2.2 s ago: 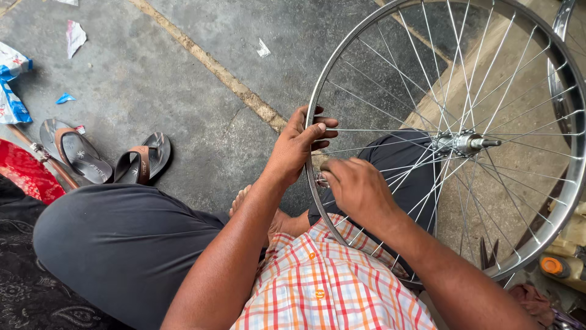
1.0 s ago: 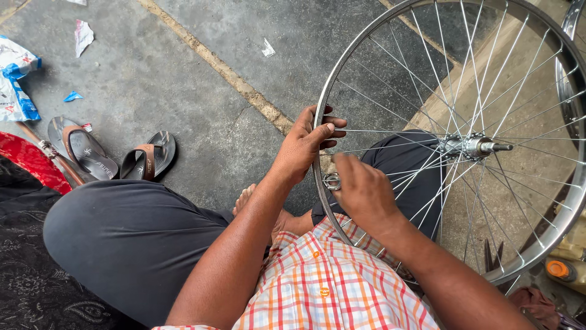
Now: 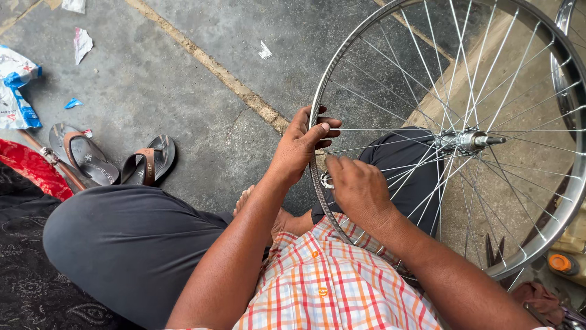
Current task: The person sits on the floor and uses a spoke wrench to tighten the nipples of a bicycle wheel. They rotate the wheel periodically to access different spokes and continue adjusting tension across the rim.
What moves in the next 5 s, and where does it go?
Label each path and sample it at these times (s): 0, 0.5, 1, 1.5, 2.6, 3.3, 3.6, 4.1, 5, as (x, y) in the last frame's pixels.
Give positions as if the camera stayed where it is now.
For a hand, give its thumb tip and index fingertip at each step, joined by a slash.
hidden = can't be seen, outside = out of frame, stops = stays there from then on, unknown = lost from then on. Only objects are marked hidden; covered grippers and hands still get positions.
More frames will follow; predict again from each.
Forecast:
small round metal spoke wrench: (327, 180) (328, 179) (346, 198) (336, 206) (325, 188) (331, 185) (328, 188) (328, 189) (330, 176)
right hand: (334, 175)/(332, 158) (330, 192)/(333, 177) (352, 200)/(349, 191) (340, 215)/(336, 189) (332, 193)/(332, 182) (332, 195)/(337, 175) (328, 199)/(333, 178) (327, 200)/(331, 177) (332, 182)/(334, 171)

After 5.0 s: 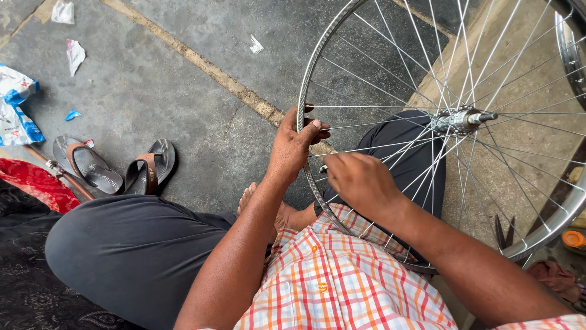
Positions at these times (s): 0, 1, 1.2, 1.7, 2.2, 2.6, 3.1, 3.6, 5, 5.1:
small round metal spoke wrench: (325, 170) (320, 173) (318, 161) (318, 161) (319, 163) (320, 164) (321, 164) (321, 153) (326, 191) (331, 192)
left hand: (318, 121)/(313, 108) (312, 109)/(303, 90) (313, 112)/(310, 92) (306, 106)/(314, 92) (309, 109)/(313, 93) (309, 108)/(314, 92) (309, 109)/(312, 93) (308, 110)/(311, 94) stops
right hand: (327, 175)/(329, 164) (327, 176)/(324, 166) (319, 177)/(317, 151) (320, 180)/(317, 153) (324, 180)/(321, 159) (324, 175)/(321, 151) (323, 175)/(325, 157) (326, 153)/(327, 145) (333, 201)/(326, 179) (335, 203)/(332, 181)

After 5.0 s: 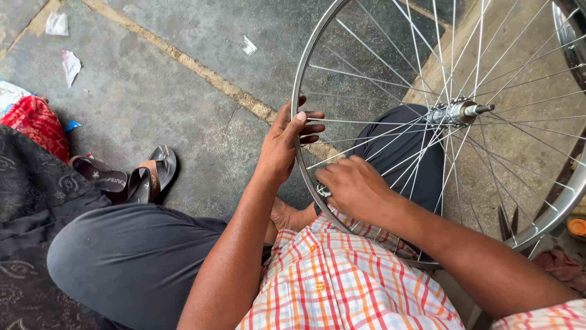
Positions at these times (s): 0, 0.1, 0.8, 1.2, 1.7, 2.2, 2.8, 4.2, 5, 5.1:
small round metal spoke wrench: (323, 191) (327, 193) (322, 191) (323, 193) (323, 193) (323, 192) (323, 189) (314, 176) stops
right hand: (330, 201)/(322, 180) (332, 203)/(328, 181) (329, 187)/(317, 173) (328, 199)/(318, 172) (330, 188)/(322, 178) (327, 188)/(320, 178) (328, 202)/(318, 176) (316, 182)/(316, 170) (325, 178)/(319, 163) (321, 189)/(317, 165)

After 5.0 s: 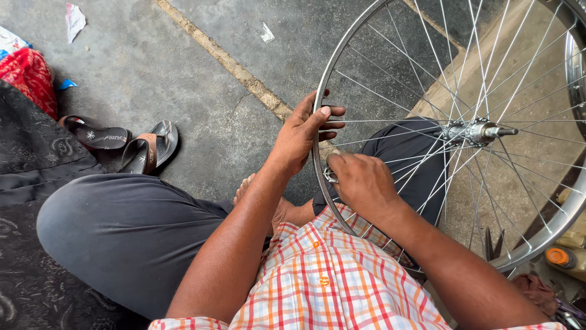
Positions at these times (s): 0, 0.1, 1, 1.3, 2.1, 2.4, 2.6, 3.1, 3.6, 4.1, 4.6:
small round metal spoke wrench: (331, 175) (332, 174) (333, 174) (335, 174) (334, 172) (330, 175) (331, 172) (350, 180) (341, 198) stops
right hand: (335, 179)/(333, 162) (333, 188)/(335, 163) (331, 189)/(333, 163) (336, 183)/(339, 158) (335, 191)/(340, 172) (336, 170)/(337, 162) (333, 193)/(336, 167) (359, 193)/(357, 182) (345, 208)/(343, 194) (346, 214)/(346, 193) (347, 213)/(347, 196)

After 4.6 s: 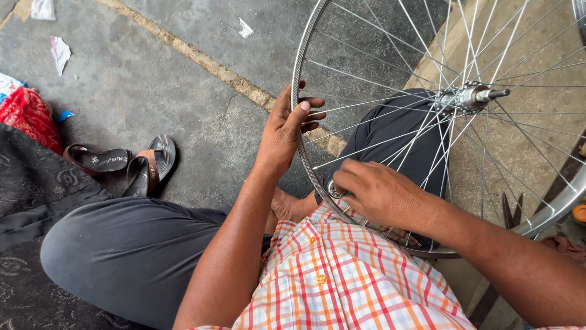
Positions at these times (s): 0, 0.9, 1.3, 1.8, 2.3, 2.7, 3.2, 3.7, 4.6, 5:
small round metal spoke wrench: (336, 189) (335, 190) (313, 169) (314, 167) (315, 172) (316, 170) (316, 170) (317, 171) (319, 166) (325, 157)
right hand: (343, 204)/(340, 188) (341, 204)/(339, 185) (320, 167)/(320, 163) (321, 171)/(320, 161) (319, 178)/(320, 161) (325, 169)/(320, 159) (323, 177)/(324, 164) (322, 180)/(324, 164) (322, 179)/(323, 157) (332, 173)/(330, 159)

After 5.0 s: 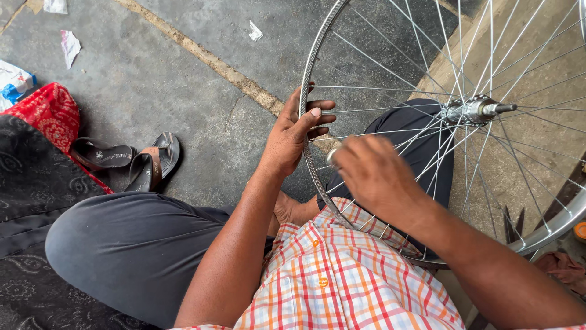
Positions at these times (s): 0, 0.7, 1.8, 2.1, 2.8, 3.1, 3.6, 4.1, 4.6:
small round metal spoke wrench: (333, 158) (332, 185) (320, 153) (322, 157) (326, 158) (321, 154) (320, 155) (336, 166) (332, 175)
left hand: (317, 109)/(311, 84) (316, 108)/(309, 81) (310, 99)/(310, 80) stops
right hand: (339, 174)/(338, 159) (342, 196)/(338, 184) (324, 169)/(327, 150) (323, 166)/(323, 145) (326, 162)/(327, 135) (328, 172)/(326, 153) (324, 172)/(322, 147) (343, 178)/(342, 169) (339, 190)/(337, 173)

